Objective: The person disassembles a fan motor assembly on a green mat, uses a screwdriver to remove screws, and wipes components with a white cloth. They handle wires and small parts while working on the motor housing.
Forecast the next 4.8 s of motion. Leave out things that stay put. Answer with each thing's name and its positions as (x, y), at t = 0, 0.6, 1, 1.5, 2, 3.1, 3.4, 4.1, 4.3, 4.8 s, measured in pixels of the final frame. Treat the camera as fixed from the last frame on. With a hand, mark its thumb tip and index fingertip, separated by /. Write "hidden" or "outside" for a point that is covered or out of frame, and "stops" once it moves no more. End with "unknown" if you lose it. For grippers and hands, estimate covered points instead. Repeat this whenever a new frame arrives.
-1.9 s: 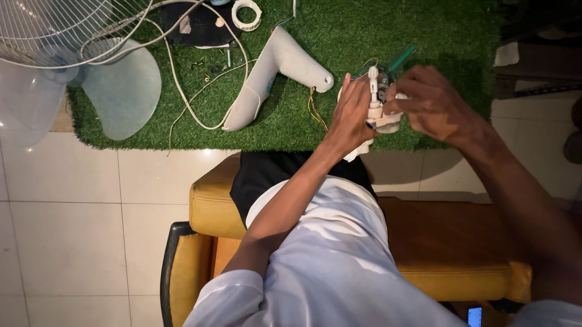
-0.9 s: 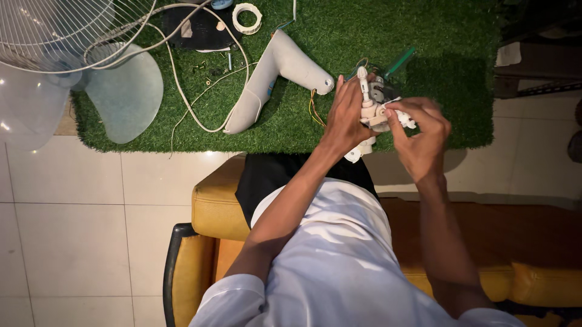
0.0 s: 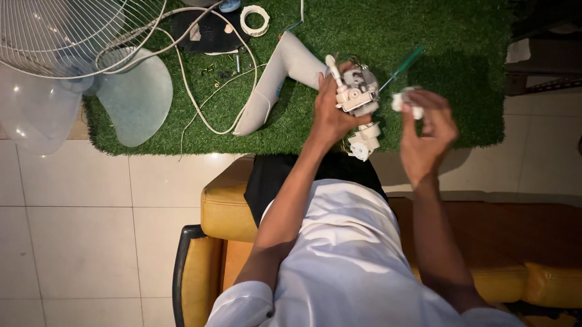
fan motor assembly: (357, 93) (351, 93) (349, 98) (355, 101) (356, 111) (357, 79) (367, 72) (370, 62) (368, 58) (371, 66)
white cloth: (406, 104) (380, 92) (373, 94) (381, 101) (382, 113) (383, 101) (412, 80) (397, 84) (383, 95) (398, 93)
left hand: (371, 118)/(350, 64) (365, 117)/(345, 64) (365, 125)/(350, 70) (364, 125)/(355, 74) (359, 133)/(356, 83) (370, 105)/(358, 52) (378, 107)/(370, 43) (383, 95)/(371, 34) (382, 85)/(366, 32) (381, 98)/(366, 38)
right hand: (404, 103)/(405, 94) (380, 97)/(383, 90) (376, 94)/(379, 86) (378, 98)/(380, 97) (385, 119)/(388, 112) (381, 106)/(383, 97) (412, 80)/(417, 76) (392, 88)/(398, 82) (381, 95)/(386, 87) (398, 91)/(405, 83)

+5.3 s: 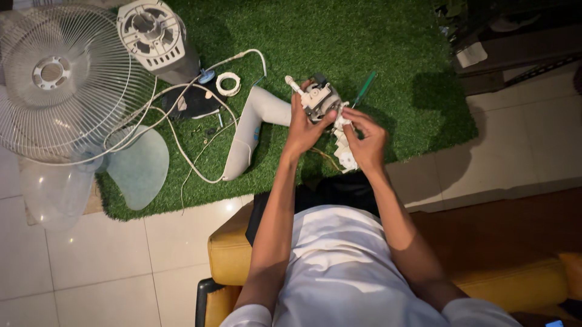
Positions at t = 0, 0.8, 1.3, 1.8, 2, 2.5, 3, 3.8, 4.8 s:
fan motor assembly: (319, 100) (323, 102) (338, 103) (340, 102) (339, 103) (328, 102) (322, 105) (318, 105) (314, 109)
white cloth: (343, 122) (348, 119) (360, 121) (358, 129) (358, 127) (356, 124) (354, 124) (350, 124) (353, 118)
left hand: (335, 115)/(310, 83) (336, 118)/(312, 82) (343, 129)/(323, 82) (346, 124)/(326, 84) (343, 126)/(324, 86) (333, 121)/(309, 83) (328, 122)/(305, 85) (325, 126)/(303, 88) (321, 127)/(299, 89)
right hand: (345, 125)/(343, 115) (343, 121)/(352, 100) (345, 121)/(361, 104) (346, 124)/(350, 112) (348, 120)/(357, 107) (360, 117)/(359, 97) (343, 118)/(340, 102) (356, 122)/(350, 106) (333, 123)/(343, 96)

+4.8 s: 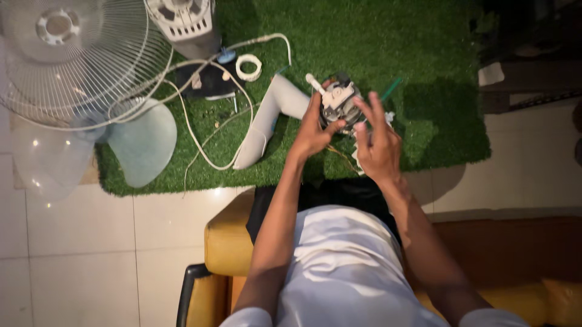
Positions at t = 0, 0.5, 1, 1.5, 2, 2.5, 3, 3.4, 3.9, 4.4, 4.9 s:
fan motor assembly: (342, 103) (342, 99) (347, 85) (356, 81) (350, 83) (347, 84) (350, 87) (354, 87) (349, 84) (356, 82) (397, 93)
white cloth: (389, 118) (403, 112) (416, 107) (428, 102) (371, 96) (369, 115) (420, 98) (409, 110) (364, 112) (371, 113) (415, 110)
left hand: (347, 123)/(329, 80) (346, 120)/(329, 80) (356, 101)/(328, 71) (368, 98)/(335, 69) (366, 99)/(332, 74) (361, 102)/(326, 77) (365, 103)/(329, 77) (369, 102)/(333, 78) (363, 98)/(330, 77) (368, 102)/(337, 79) (398, 118)/(371, 84)
right hand: (366, 121)/(383, 94) (378, 103)/(399, 75) (389, 135)/(396, 116) (430, 105)/(444, 93) (371, 107)/(373, 96) (376, 122)/(367, 113) (422, 100)/(417, 91) (409, 116)/(418, 101) (358, 119)/(370, 102) (368, 116)/(378, 107) (436, 95)/(412, 94)

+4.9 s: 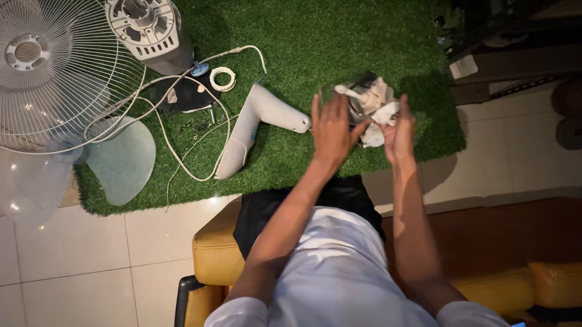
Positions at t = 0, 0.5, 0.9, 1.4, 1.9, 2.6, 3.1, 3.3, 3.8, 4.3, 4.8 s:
fan motor assembly: (366, 99) (363, 88) (351, 81) (349, 76) (349, 77) (349, 80) stops
white cloth: (386, 114) (376, 101) (369, 104) (358, 84) (343, 80) (359, 97) (342, 109) (337, 113) (331, 92) (328, 90) (321, 86)
left hand: (369, 123)/(341, 92) (353, 109)/(348, 77) (350, 117)/(341, 75) (342, 124)/(335, 82) (346, 126)/(336, 82) (347, 131)/(334, 99) (342, 122)/(339, 108) (340, 113)/(335, 100) (333, 90)/(331, 86) (330, 89)/(328, 87) (322, 85)/(320, 78)
right hand: (404, 99)/(382, 98) (372, 99)/(372, 89) (368, 105)/(370, 96) (358, 86)/(361, 75) (345, 75)/(342, 66) (362, 99)/(364, 94) (343, 114)/(344, 106) (347, 118)/(346, 105) (365, 82)/(370, 74) stops

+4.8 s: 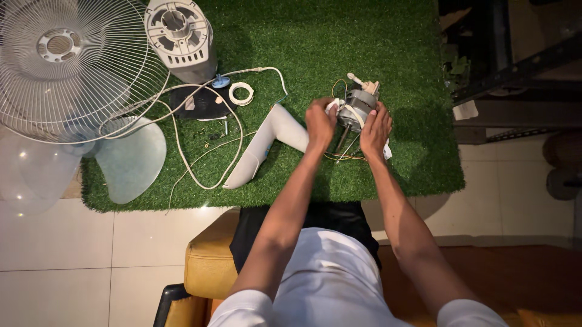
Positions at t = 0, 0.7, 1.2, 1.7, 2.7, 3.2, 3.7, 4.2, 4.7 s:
white cloth: (333, 106) (333, 110) (343, 115) (337, 110) (337, 123) (341, 123) (344, 138) (336, 128) (339, 125)
left hand: (334, 105)/(332, 99) (337, 109)/(334, 109) (344, 114)/(342, 108) (333, 116)/(332, 115) (338, 124)/(331, 123) (341, 125)/(335, 126) (338, 127)/(342, 133) (339, 130)/(333, 130) (342, 127)/(336, 126)
right hand: (373, 112)/(377, 102) (372, 111)/(376, 101) (373, 111)/(377, 101) (374, 112)/(377, 102) (374, 113)/(379, 104) (373, 113)/(378, 103) (371, 114)/(375, 104) (349, 132)/(376, 104) (347, 130)/(378, 105)

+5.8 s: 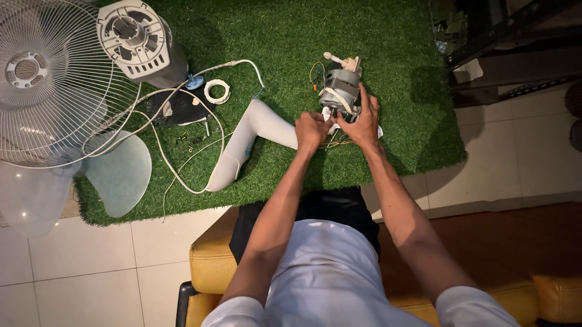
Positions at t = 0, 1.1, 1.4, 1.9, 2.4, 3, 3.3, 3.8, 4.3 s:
white cloth: (328, 117) (331, 114) (329, 113) (335, 110) (339, 110) (345, 133) (345, 129) (342, 111) (329, 107)
left hand: (333, 120)/(323, 120) (326, 110)/(333, 115) (328, 110)/(333, 113) (341, 121)/(335, 114) (337, 125)/(334, 118) (338, 143)/(338, 139) (332, 142)/(332, 133) (327, 137)/(327, 135) (324, 135)/(321, 138)
right hand: (340, 116)/(364, 83) (346, 113)/(364, 82) (344, 111)/(362, 83) (346, 113)/(363, 84) (353, 108)/(365, 85) (357, 126)/(359, 119) (347, 144)/(352, 135) (338, 117)/(341, 114) (338, 111)/(330, 108)

